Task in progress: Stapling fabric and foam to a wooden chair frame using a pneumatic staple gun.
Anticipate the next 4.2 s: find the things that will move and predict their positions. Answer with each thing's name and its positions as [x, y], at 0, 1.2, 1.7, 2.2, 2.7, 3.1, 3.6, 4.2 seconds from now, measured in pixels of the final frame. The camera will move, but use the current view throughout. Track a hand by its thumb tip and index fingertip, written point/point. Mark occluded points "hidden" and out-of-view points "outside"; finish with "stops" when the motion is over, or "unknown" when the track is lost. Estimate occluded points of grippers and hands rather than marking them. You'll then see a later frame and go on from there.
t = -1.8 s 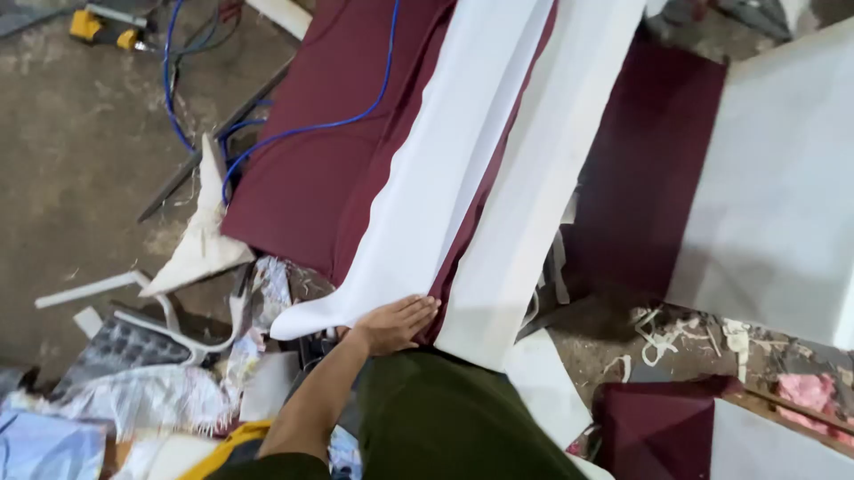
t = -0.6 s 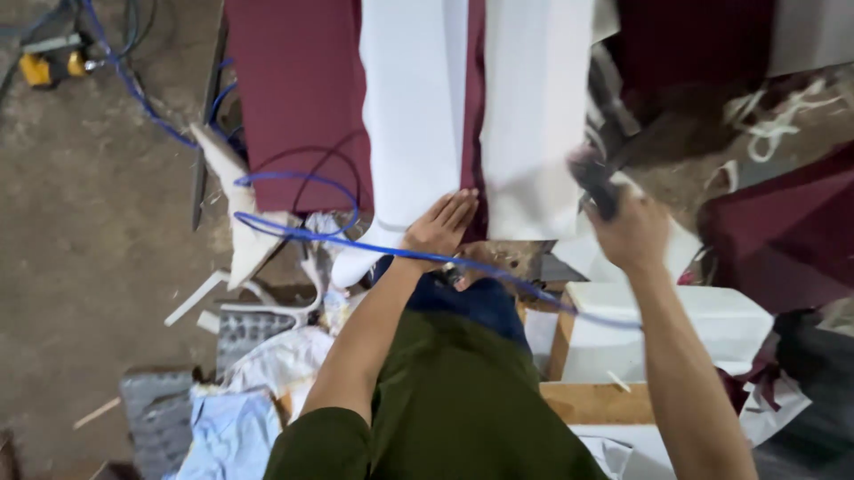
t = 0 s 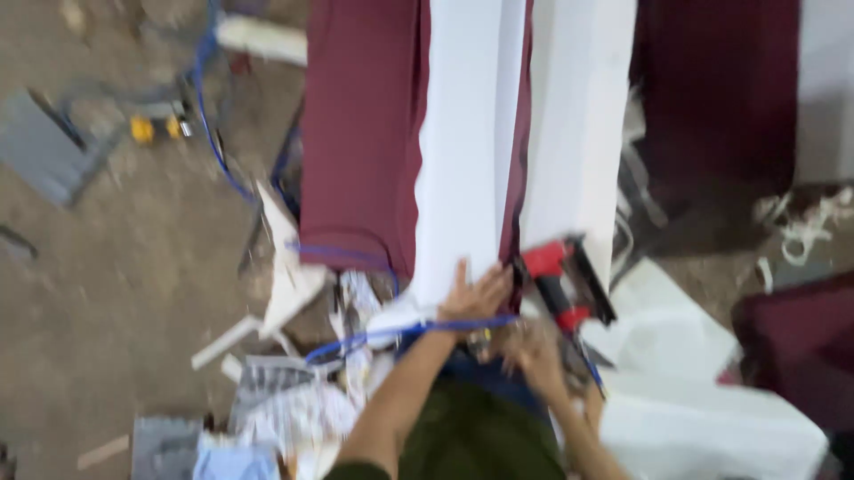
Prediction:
red pneumatic staple gun: [563, 281] [563, 281] [563, 281] [564, 272] [561, 340] [539, 325] [532, 317] [534, 326]
maroon fabric cover with white backing: [471, 140] [464, 163] [459, 163] [461, 173] [468, 190] [470, 202] stops
blue air hose: [387, 332] [387, 332] [387, 332] [387, 332] [412, 342] stops
right hand: [515, 345]/[522, 327] [480, 339]/[477, 336] [486, 341]/[487, 335] [543, 305]/[574, 268] [580, 353]/[570, 324] [551, 343]/[540, 313] [545, 339]/[539, 312] [544, 345]/[536, 316]

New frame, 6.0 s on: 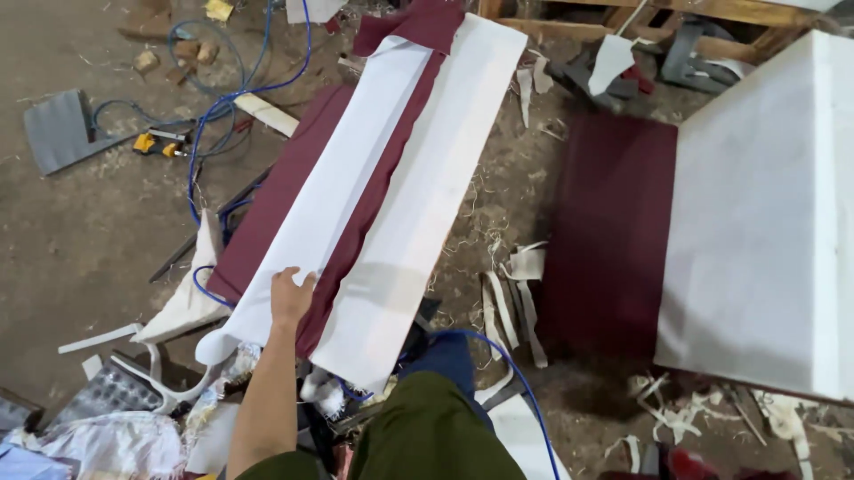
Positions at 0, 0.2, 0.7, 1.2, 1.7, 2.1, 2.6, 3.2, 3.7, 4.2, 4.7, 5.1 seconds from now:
red pneumatic staple gun: hidden hidden [522, 125] [442, 130] [430, 119] [430, 119] [430, 119] [430, 119] [451, 145] [474, 15] [470, 22] [463, 30]
maroon fabric cover with white backing: [344, 187] [347, 176] [356, 176] [345, 161] [346, 123] [365, 141] [351, 133] [355, 146] [365, 135] [368, 112] stops
blue air hose: hidden [513, 337] [568, 214] [537, 156] [526, 161] [526, 161] [526, 161] [526, 161] [537, 163] [545, 93] [542, 93] [535, 96]
left hand: [312, 273]/[297, 268] [314, 252]/[289, 244] [337, 156]/[324, 176] [327, 118]/[314, 129] [320, 122]/[318, 139] [330, 124]/[330, 138] [316, 116]/[312, 124] [408, 159]/[392, 140] [406, 159]/[393, 140] [417, 121]/[410, 102] stops

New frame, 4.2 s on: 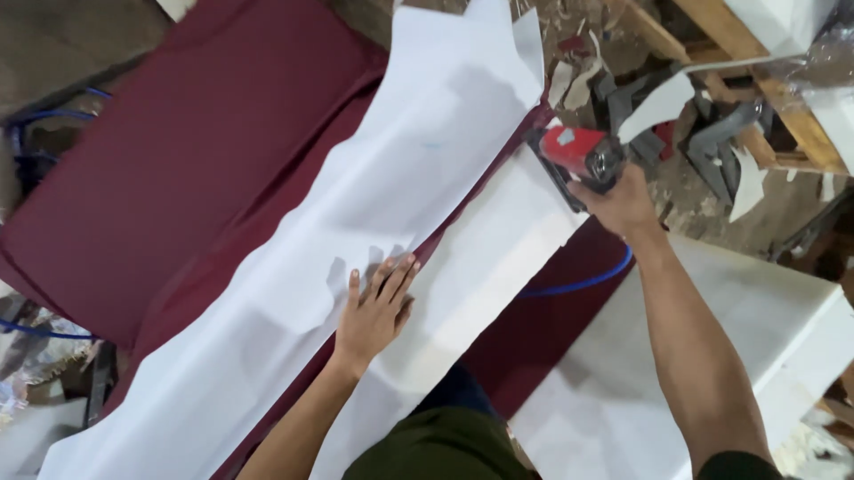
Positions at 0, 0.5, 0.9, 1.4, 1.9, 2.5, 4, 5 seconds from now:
red pneumatic staple gun: [578, 159] [564, 150] [546, 172] [524, 190] [501, 219] [476, 244] [391, 344] [333, 412]
maroon fabric cover with white backing: [334, 240] [342, 228] [342, 237] [333, 248] [321, 252] [301, 278] [289, 307] [287, 308]
blue air hose: [587, 281] [583, 272] [575, 283] [563, 300] [548, 320] [532, 332] outside outside
left hand: [408, 298]/[411, 263] [409, 291]/[414, 257] [410, 291]/[415, 257] [408, 291]/[412, 257] [405, 294]/[412, 259] [386, 317]/[391, 283] [290, 433]/[290, 402] outside/[221, 475]
right hand: [572, 189]/[581, 169] [565, 181]/[571, 167] [549, 200]/[550, 182] [529, 220]/[533, 206] [509, 246]/[516, 238] [484, 273]/[493, 268] [399, 368]/[408, 357] [334, 441]/[344, 421]

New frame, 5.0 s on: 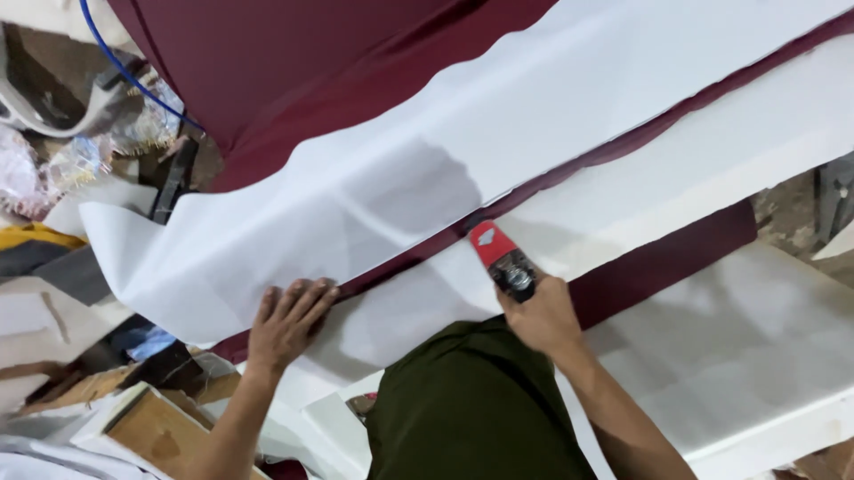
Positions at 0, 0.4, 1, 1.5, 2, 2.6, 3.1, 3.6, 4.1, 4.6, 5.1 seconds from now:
red pneumatic staple gun: [502, 259] [456, 278] [486, 303] [460, 351] [451, 289] [433, 289] [407, 309] [376, 321] [341, 338] [309, 355] [275, 365]
maroon fabric cover with white backing: [440, 153] [421, 168] [392, 179] [385, 203] [376, 220] [363, 212] [343, 221] [343, 224] [339, 225] [323, 227] [289, 242]
blue air hose: [133, 83] [123, 91] [485, 404] [450, 442] [455, 394] [443, 388] [93, 163] [96, 167] [90, 175] [88, 181] hidden
left hand: [327, 312]/[336, 287] [281, 339]/[276, 313] [280, 337]/[276, 309] [278, 342]/[278, 316] [280, 337]/[280, 314] [278, 336]/[278, 314] [274, 335]/[275, 315] [273, 334]/[274, 315] [271, 333]/[273, 315] [270, 336]/[265, 316] [268, 338]/[224, 324]
right hand: [500, 285]/[507, 272] [459, 309]/[465, 287] [471, 333]/[481, 325] [447, 373]/[457, 370] [441, 320]/[453, 315] [426, 319]/[444, 314] [398, 336]/[408, 321] [367, 349]/[377, 341] [333, 363]/[343, 356] [302, 381]/[313, 367] [272, 393]/[281, 375]

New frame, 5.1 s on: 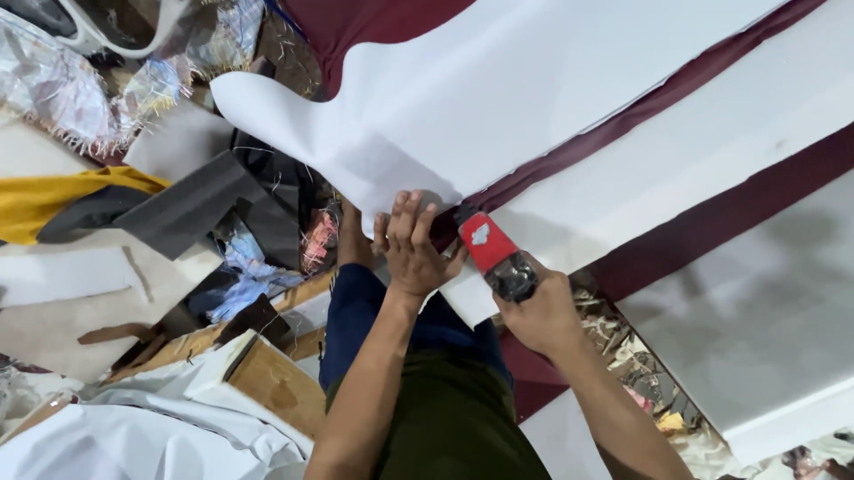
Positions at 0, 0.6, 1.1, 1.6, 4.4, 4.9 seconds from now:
red pneumatic staple gun: [495, 255] [473, 270] [502, 305] [609, 353] outside outside
maroon fabric cover with white backing: [527, 80] [500, 92] [536, 81] [498, 107] hidden outside
blue air hose: hidden hidden outside [546, 432] outside hidden
left hand: [464, 233]/[429, 207] [408, 279]/[370, 229] [287, 92]/[315, 86] [202, 208]/[209, 195] unknown
right hand: [498, 289]/[504, 267] [469, 301]/[474, 284] [495, 341]/[504, 318] [585, 373]/[589, 391] outside outside

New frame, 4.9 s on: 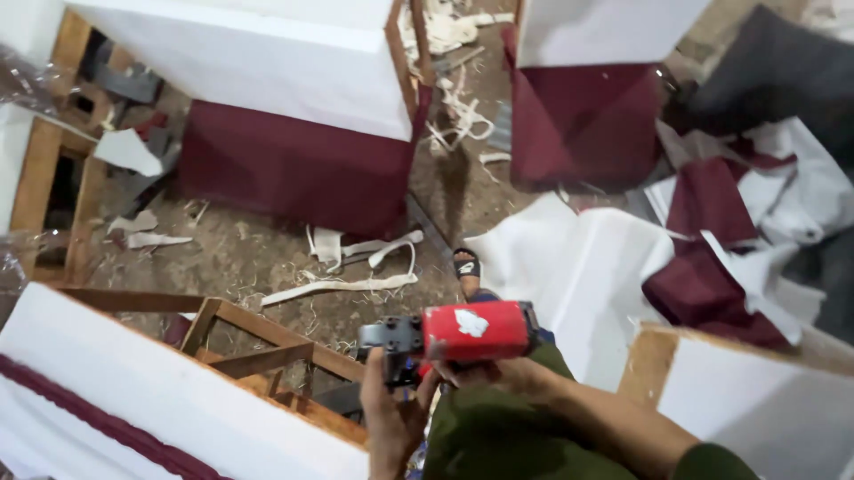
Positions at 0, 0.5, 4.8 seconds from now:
red pneumatic staple gun: [460, 333] [451, 181] hidden
left hand: [426, 371]/[398, 346] [425, 192]/[407, 172] [410, 185]/[412, 189]
right hand: [455, 374]/[444, 373] [447, 223]/[436, 213] unknown

